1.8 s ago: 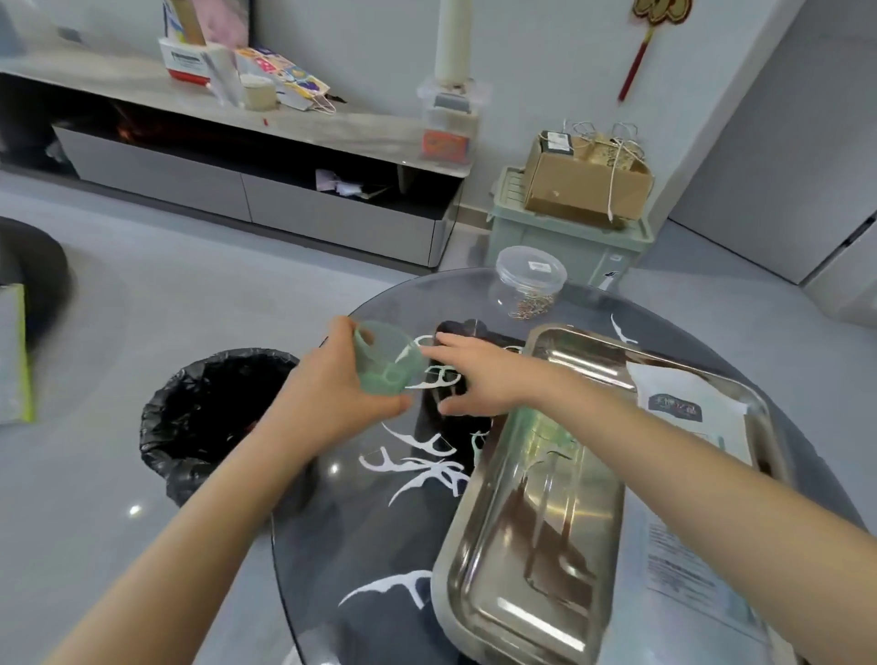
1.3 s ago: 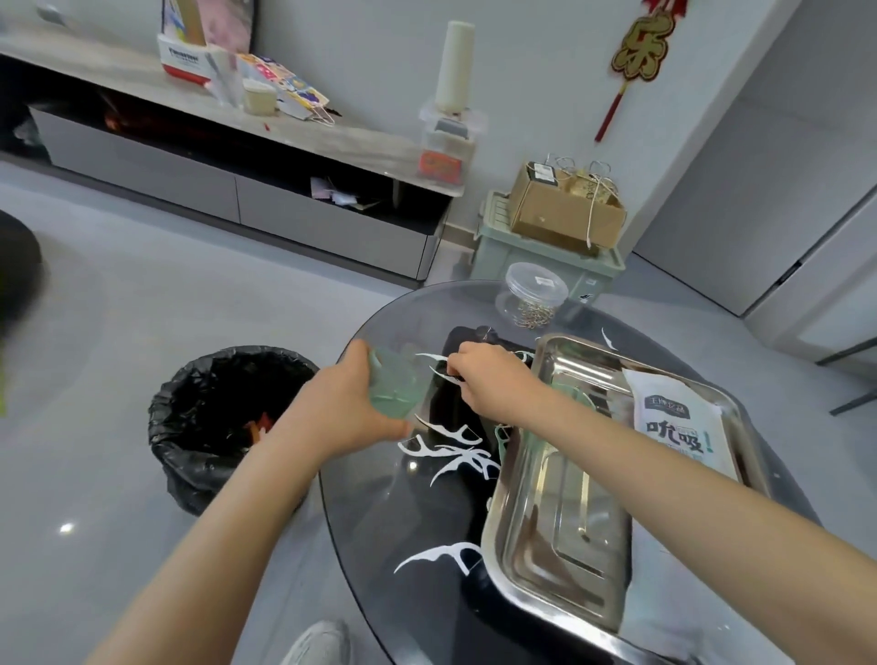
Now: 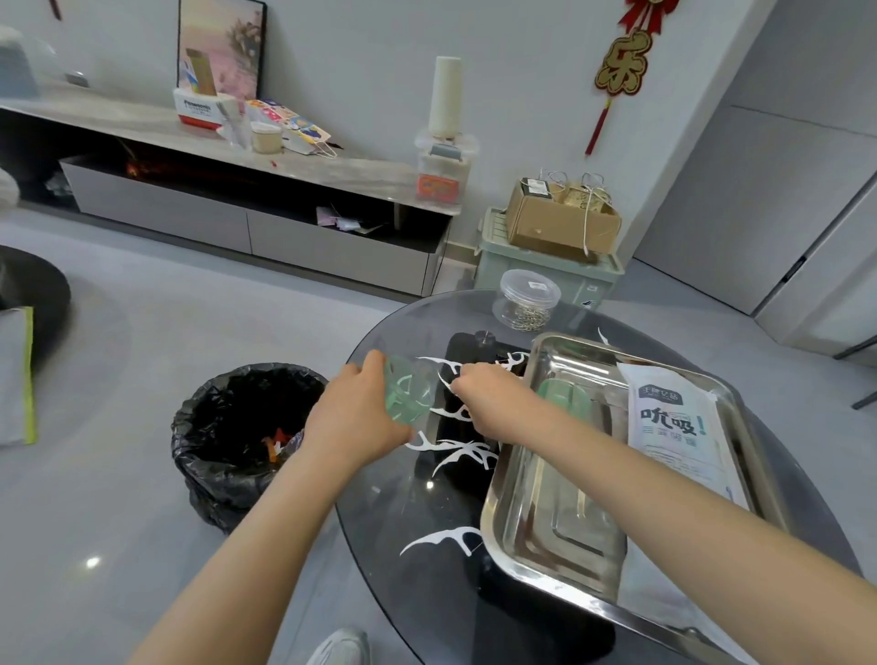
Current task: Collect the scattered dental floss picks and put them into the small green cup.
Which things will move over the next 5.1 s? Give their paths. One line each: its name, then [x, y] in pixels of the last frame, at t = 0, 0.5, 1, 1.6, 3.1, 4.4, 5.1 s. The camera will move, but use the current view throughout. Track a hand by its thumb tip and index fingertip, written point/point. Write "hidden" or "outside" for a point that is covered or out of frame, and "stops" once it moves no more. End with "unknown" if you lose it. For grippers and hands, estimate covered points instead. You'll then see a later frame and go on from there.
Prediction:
small green cup: [408, 389] [416, 387] [409, 398] [414, 403] [407, 419] [437, 407] [433, 405]
white floss pick: [451, 414] [451, 414] [446, 403] [436, 377] hidden hidden hidden
tangled bunch of white floss picks: [459, 451] [459, 451] [459, 451] [459, 451] [451, 371] [451, 375] [452, 379]
left hand: [417, 428]/[388, 371] [427, 421]/[395, 364] [424, 432]/[390, 377] [423, 443]/[395, 389] [421, 458]/[393, 389] [462, 448]/[425, 389] [446, 445]/[432, 380]
right hand: [483, 396]/[473, 404] [471, 390]/[470, 391] [471, 394]/[459, 398] [459, 371]/[438, 374] [480, 361]/[472, 370] [445, 354]/[442, 346] [457, 351]/[456, 354]

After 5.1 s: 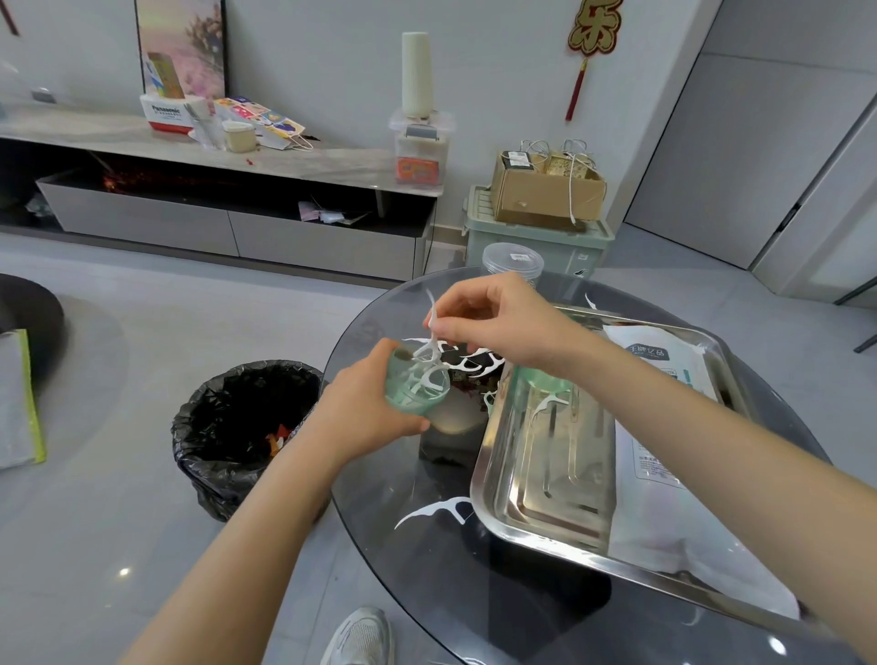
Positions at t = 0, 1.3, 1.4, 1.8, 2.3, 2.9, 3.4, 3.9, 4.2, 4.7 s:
small green cup: [417, 383] [423, 381] [424, 381] [425, 380] [423, 375] [436, 375] [436, 370] [433, 367] stops
tangled bunch of white floss picks: [430, 354] [439, 345] [440, 349] [427, 350] [424, 343] [447, 315] [451, 311] [454, 306] [449, 314] [443, 313]
left hand: [432, 419]/[413, 358] [450, 424]/[422, 362] [450, 424]/[422, 361] [451, 423]/[425, 357] [455, 410]/[425, 346] [469, 348]/[449, 346] [452, 346]/[441, 359] [446, 349]/[455, 337] [442, 350]/[445, 343] [442, 346]/[451, 334]
right hand: [432, 325]/[431, 329] [436, 305]/[431, 313] [431, 317]/[427, 327] [423, 344]/[413, 321] [423, 348]/[425, 344] [446, 310]/[442, 311] [452, 305]/[445, 307] [459, 293]/[454, 293] [447, 308]/[442, 287] [442, 293]/[434, 311]

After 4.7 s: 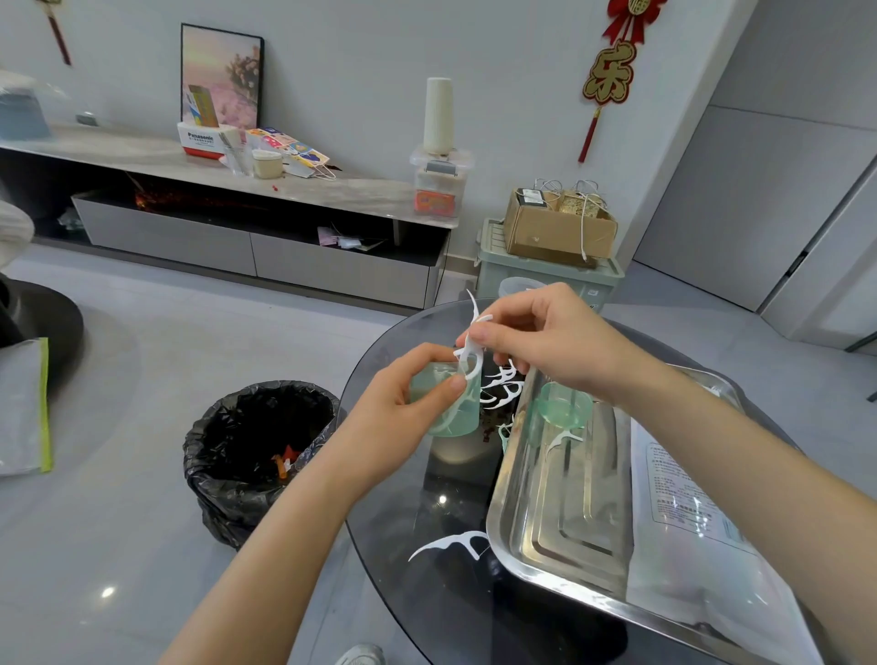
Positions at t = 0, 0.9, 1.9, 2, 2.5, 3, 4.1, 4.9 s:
small green cup: [451, 400] [446, 402] [401, 405] [406, 404] [419, 416] [417, 414] [412, 414] [415, 421]
tangled bunch of white floss picks: [471, 347] [449, 382] hidden hidden hidden hidden hidden hidden
white floss pick: hidden hidden [437, 370] [437, 370] [435, 370] [417, 372] hidden hidden
white floss pick: hidden hidden hidden hidden hidden hidden [467, 425] [488, 399]
left hand: [467, 378]/[476, 367] [471, 402]/[452, 319] [423, 429]/[395, 371] [426, 430]/[400, 372] [441, 438]/[416, 376] [444, 432]/[409, 373] [436, 428]/[403, 372] [437, 438]/[407, 378]
right hand: [469, 327]/[460, 343] [501, 281]/[489, 301] [483, 387]/[478, 393] [480, 387]/[468, 386] [476, 381]/[465, 373] [436, 356]/[437, 360] [463, 400]/[456, 393] [467, 373]/[461, 362]

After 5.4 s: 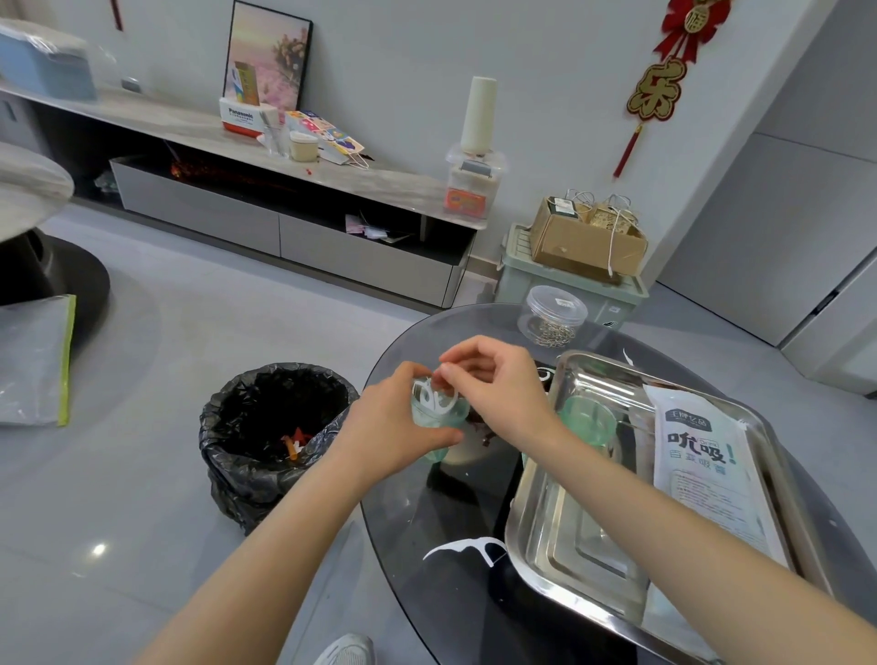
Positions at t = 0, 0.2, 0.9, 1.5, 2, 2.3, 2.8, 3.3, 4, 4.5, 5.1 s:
small green cup: [437, 410] [436, 415] [438, 419] [444, 424] [412, 451] [389, 457] [376, 462] [378, 465] [452, 424] [457, 410] [456, 418]
white floss pick: [466, 546] [466, 546] [466, 546] [466, 546] [460, 550] [450, 517] [419, 479] [447, 414] hidden hidden hidden
white floss pick: [478, 399] [478, 399] [488, 399] [483, 427] hidden hidden hidden hidden hidden hidden hidden
white floss pick: hidden hidden hidden hidden [534, 413] [534, 413] [534, 413] [534, 413] [534, 413] [514, 408] [490, 401]
left hand: [465, 430]/[434, 370] [463, 432]/[430, 370] [465, 436]/[434, 375] [471, 446]/[442, 379] [439, 475]/[410, 397] [419, 480]/[389, 407] [403, 484]/[377, 405] [406, 486]/[380, 408] [483, 443]/[440, 391] [479, 436]/[443, 389] [472, 450]/[443, 388]
right hand: [445, 368]/[442, 364] [480, 374]/[476, 359] [510, 400]/[487, 405] [469, 389]/[465, 382] [484, 541]/[480, 526] [475, 517]/[486, 508] [456, 467]/[439, 462] [458, 430]/[453, 428] [518, 384]/[506, 379] [519, 396]/[508, 391] [488, 374]/[488, 371]

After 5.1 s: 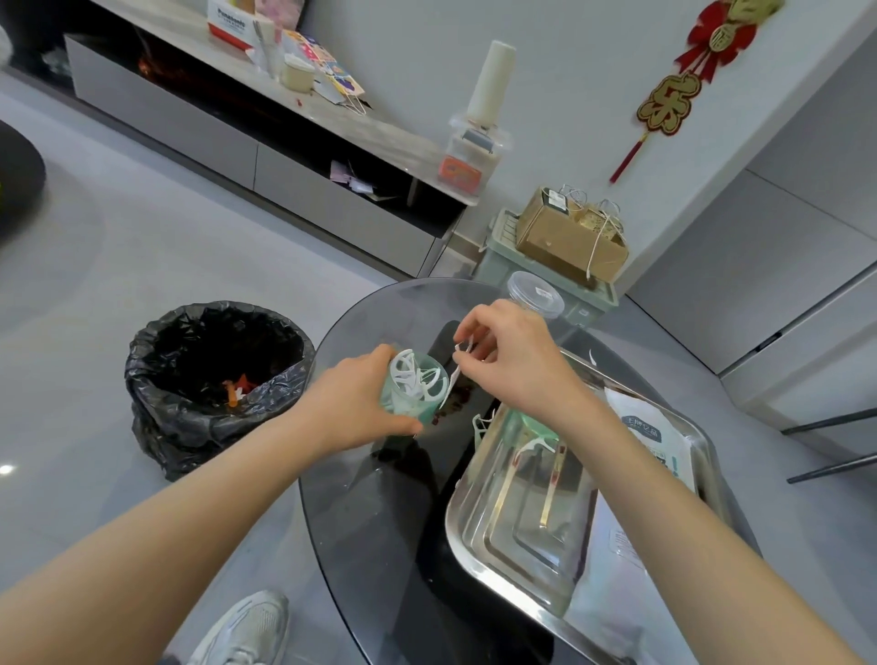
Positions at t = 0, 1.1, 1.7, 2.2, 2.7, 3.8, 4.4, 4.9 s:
small green cup: [415, 388] [418, 381] [417, 380] [416, 381] [415, 376] [523, 406] [259, 346] [345, 369]
stainless steel tray: [586, 505] [586, 505] [586, 505] [586, 505] [586, 505] [595, 486] [353, 435] [439, 452]
white plastic packet of straws: [640, 528] [640, 528] [640, 528] [640, 528] [640, 528] [652, 512] [412, 453] [487, 469]
translucent green lid: [537, 428] [537, 428] [537, 428] [537, 428] [537, 428] [559, 394] [335, 351] [402, 368]
white floss pick: hidden [479, 358] [449, 353] [436, 375] hidden hidden hidden hidden
white floss pick: [534, 446] [534, 446] [534, 446] [534, 446] [534, 446] [535, 425] [314, 384] [389, 399]
left hand: [427, 423]/[406, 355] [429, 412]/[405, 354] [430, 408]/[405, 346] [428, 410]/[404, 351] [440, 399]/[402, 345] [599, 460]/[498, 353] [304, 364]/[254, 309] [388, 389]/[340, 325]
right hand: [458, 348]/[458, 345] [502, 375]/[497, 365] [469, 371]/[465, 360] [449, 357]/[436, 355] [578, 428]/[564, 410] [743, 503]/[740, 476] [495, 439]/[493, 419] [553, 455]/[538, 437]

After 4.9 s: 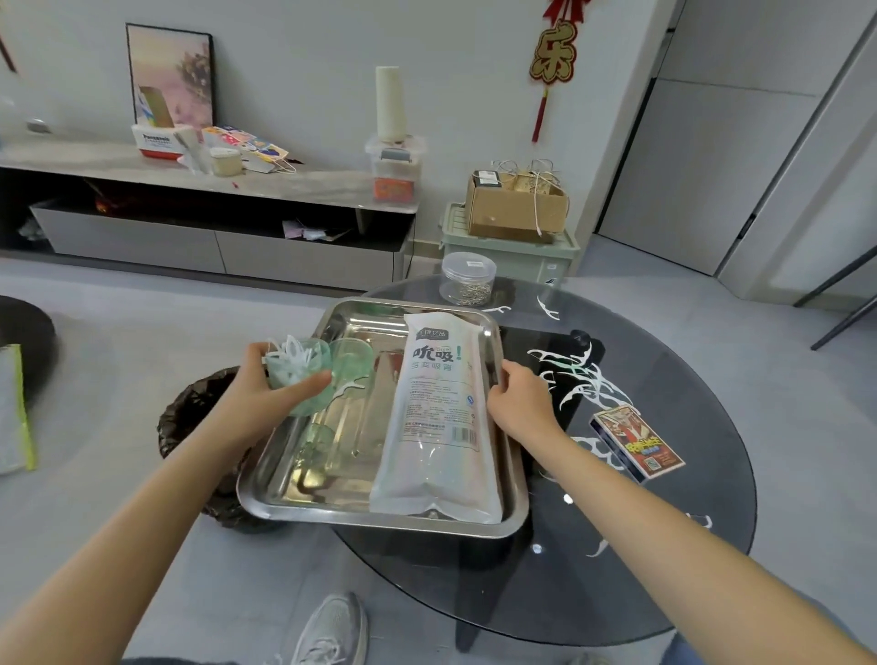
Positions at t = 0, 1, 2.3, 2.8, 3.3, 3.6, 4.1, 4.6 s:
small green cup: [302, 376] [490, 370] [491, 380] [498, 381] [501, 384] stops
stainless steel tray: [391, 411] [414, 397] stops
translucent green lid: [348, 361] [381, 349] stops
white floss pick: [347, 388] [376, 378] stops
white floss pick: [540, 391] [540, 391] [540, 391] [531, 385] [525, 359] [515, 362] [516, 354] hidden
left hand: [334, 378]/[291, 347] [520, 393]/[482, 343] [525, 397]/[478, 347] [528, 395]/[486, 347] [530, 403]/[488, 351] [536, 406]/[498, 352] [537, 397]/[495, 346] [535, 398]/[497, 346]
right hand: [501, 387]/[488, 379] [566, 364]/[547, 364] [550, 378]/[551, 371] [547, 390]/[536, 383] [537, 351]/[527, 348] [522, 355]/[526, 349] [525, 339]/[516, 343] [580, 390]/[578, 384]

